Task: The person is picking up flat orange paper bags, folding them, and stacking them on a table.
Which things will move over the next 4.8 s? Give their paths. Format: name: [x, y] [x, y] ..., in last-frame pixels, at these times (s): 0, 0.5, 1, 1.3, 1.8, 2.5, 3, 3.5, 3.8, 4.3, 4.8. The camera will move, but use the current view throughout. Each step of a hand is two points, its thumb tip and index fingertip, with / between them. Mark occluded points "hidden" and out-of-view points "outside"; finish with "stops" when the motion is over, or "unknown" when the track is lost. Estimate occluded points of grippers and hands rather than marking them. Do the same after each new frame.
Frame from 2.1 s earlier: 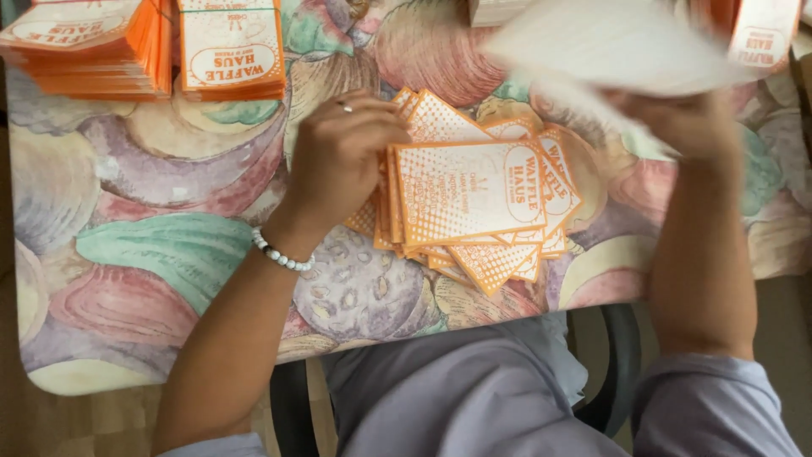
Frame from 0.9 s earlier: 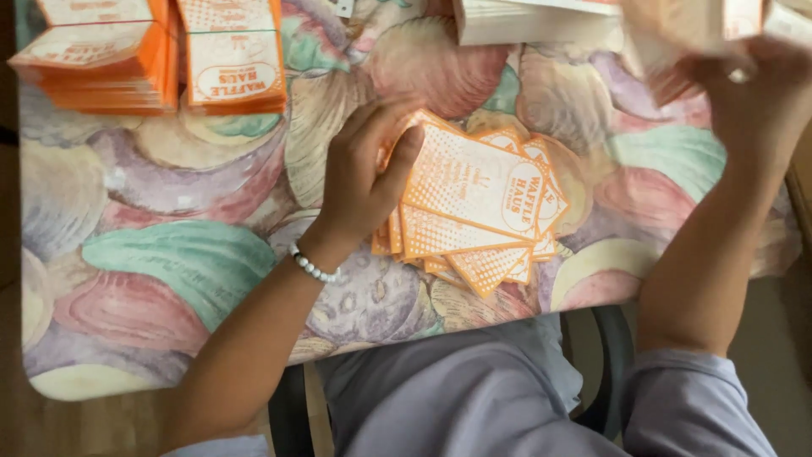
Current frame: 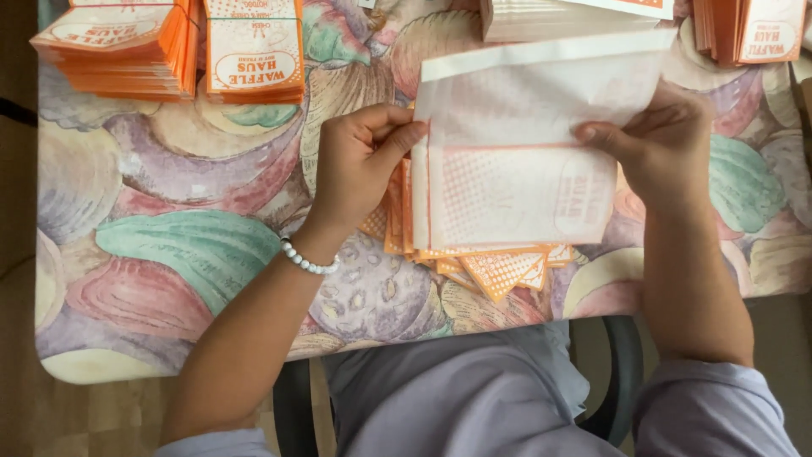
folded white printed paper sheet: [527, 142] [341, 52] hidden hidden hidden hidden hidden hidden hidden hidden hidden
folded white printed paper sheet: hidden [541, 172] [517, 143] [536, 143] [499, 122] hidden hidden hidden hidden hidden hidden
folded white printed paper sheet: hidden hidden hidden hidden hidden [760, 46] [654, 50] [598, 91] [599, 97] [583, 97] [462, 15]
left hand: [424, 127]/[422, 131] [217, 39]/[227, 62] [417, 122]/[412, 131] [395, 108]/[390, 114] [384, 99]/[380, 102] [434, 160]/[453, 170] [491, 57]/[493, 5] [521, 83]/[505, 94] [517, 57]/[513, 70] [499, 61]/[501, 51] outside
right hand: [578, 131]/[599, 110] [605, 136]/[590, 125] [594, 137]/[641, 44] [597, 124]/[618, 107] [614, 152]/[605, 122] [733, 66]/[726, 59] [694, 68]/[740, 61] [655, 97]/[706, 76] [705, 123]/[711, 11] [653, 81]/[681, 36] [612, 137]/[604, 119]

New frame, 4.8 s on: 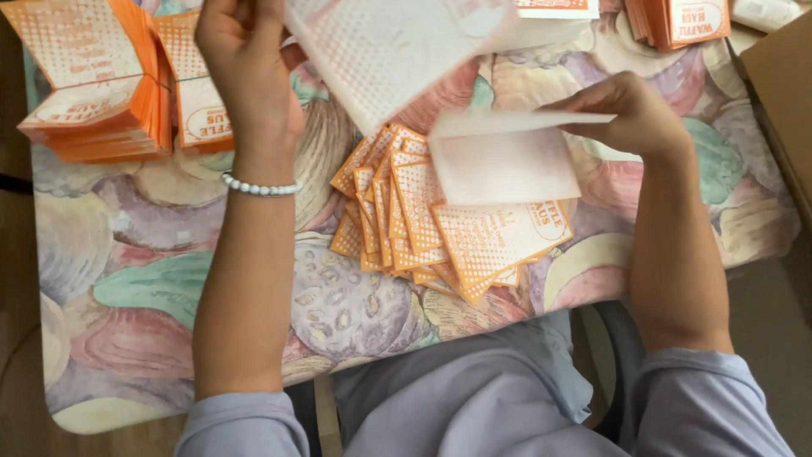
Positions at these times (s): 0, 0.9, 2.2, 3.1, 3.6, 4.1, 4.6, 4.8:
stack of orange paper bags: [441, 222] [441, 222] [449, 184] [454, 175] [442, 99] [458, 124] [453, 123] [450, 109]
folded white printed paper sheet: [507, 152] [517, 109] hidden hidden hidden hidden hidden hidden
left hand: outside [385, 27]/[376, 38] [407, 154]/[362, 126] [399, 209]/[341, 148] [388, 161]/[372, 104] [410, 194]/[359, 90] [434, 207]/[369, 109] [435, 194]/[371, 103]
right hand: [562, 134]/[552, 118] [571, 101]/[585, 90] [487, 226]/[478, 148] [528, 200]/[520, 133] [545, 171]/[583, 29] [518, 172]/[525, 86] [520, 196]/[520, 100] [517, 149]/[536, 14]

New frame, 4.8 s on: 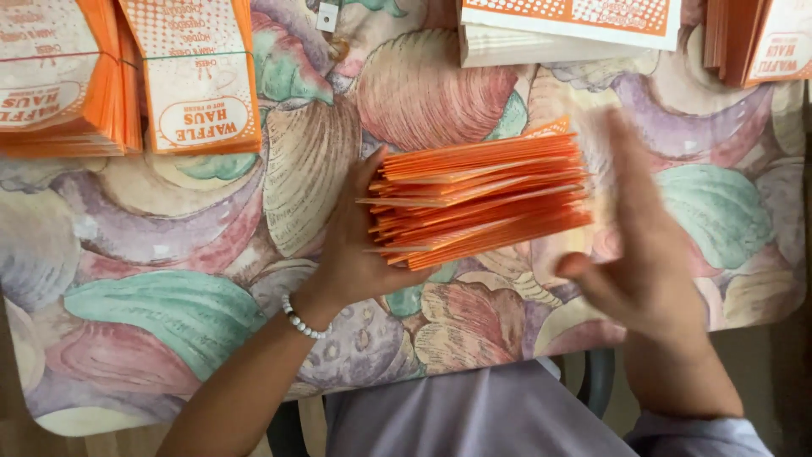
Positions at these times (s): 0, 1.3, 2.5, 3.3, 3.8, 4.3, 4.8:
stack of orange paper bags: [480, 197] [445, 252] [507, 248] [450, 276] [439, 240] [407, 246] [403, 242]
left hand: [444, 260]/[386, 159] [433, 274]/[387, 170] [443, 276]/[394, 166] [379, 212]/[390, 159] [375, 184]/[392, 181] [416, 266]/[399, 143] [423, 220]/[399, 153]
right hand: [550, 269]/[615, 140] [432, 307]/[431, 163] [658, 260]/[715, 149] [433, 281]/[428, 230] [462, 254]/[443, 251] [441, 293]/[418, 179] [449, 233]/[405, 131]

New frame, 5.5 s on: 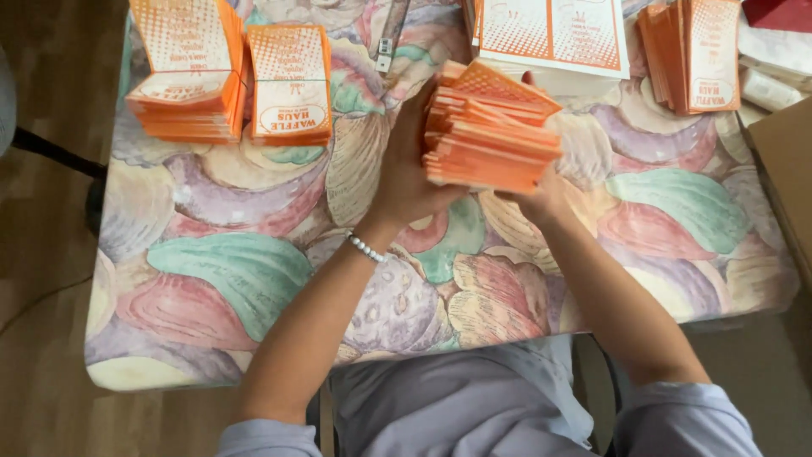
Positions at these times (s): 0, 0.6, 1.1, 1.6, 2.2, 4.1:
stack of orange paper bags: [491, 129] [488, 118] [475, 124] [486, 124] [484, 128] [486, 133]
orange and white paper bag: hidden hidden hidden hidden [499, 101] [706, 114]
left hand: [485, 174]/[436, 78] [478, 181]/[423, 57] [481, 183]/[417, 62] [480, 182]/[423, 67] [483, 182]/[425, 66] [479, 190]/[413, 78]
right hand: [541, 105]/[492, 82] [517, 67]/[505, 48] [495, 99]/[480, 33] [512, 98]/[482, 16] [497, 88]/[494, 95] [751, 32]/[710, 41]

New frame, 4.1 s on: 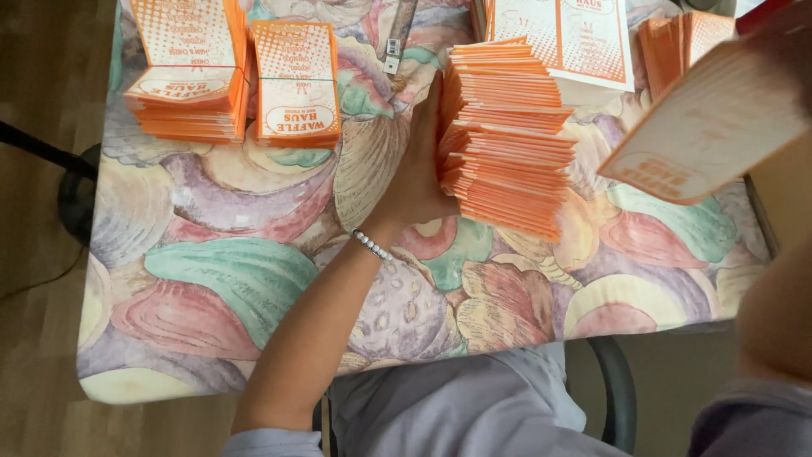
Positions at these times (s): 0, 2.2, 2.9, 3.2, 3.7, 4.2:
stack of orange paper bags: [505, 137] [512, 136] [511, 142] [510, 139] [511, 145] [515, 155]
orange and white paper bag: hidden [521, 120] [545, 123] [551, 96] [560, 55] [533, 31]
left hand: [494, 193]/[434, 79] [501, 192]/[442, 91] [500, 189]/[445, 92] [503, 198]/[450, 92] [496, 207]/[460, 104] [501, 204]/[473, 113]
right hand: [758, 47]/[718, 54] [627, 113]/[598, 36] [612, 99]/[597, 105] unknown

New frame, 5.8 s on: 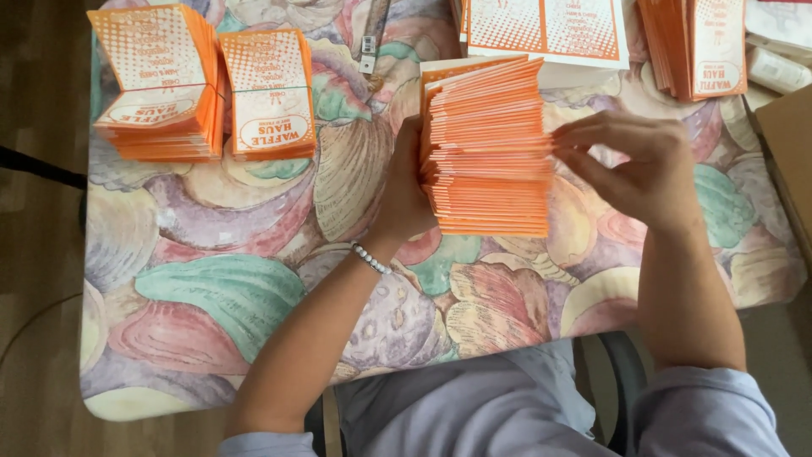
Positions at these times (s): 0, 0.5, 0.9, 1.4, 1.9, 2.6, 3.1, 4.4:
stack of orange paper bags: [488, 147] [487, 148] [487, 148] [493, 139] [486, 116] [503, 130] [509, 131] [484, 143]
orange and white paper bag: [514, 146] [642, 4] [482, 61] hidden hidden hidden hidden hidden
left hand: [468, 178]/[443, 128] [465, 165]/[416, 89] [471, 174]/[414, 93] [487, 176]/[421, 88] [488, 177]/[431, 92] [485, 162]/[456, 113] [498, 170]/[459, 109] [492, 179]/[411, 90]
right hand: [562, 144]/[563, 145] outside [573, 33]/[521, 21] [583, 97]/[487, 85] [617, 119]/[558, 50] [506, 268]/[506, 149] [604, 82]/[537, 71] [491, 170]/[494, 134]

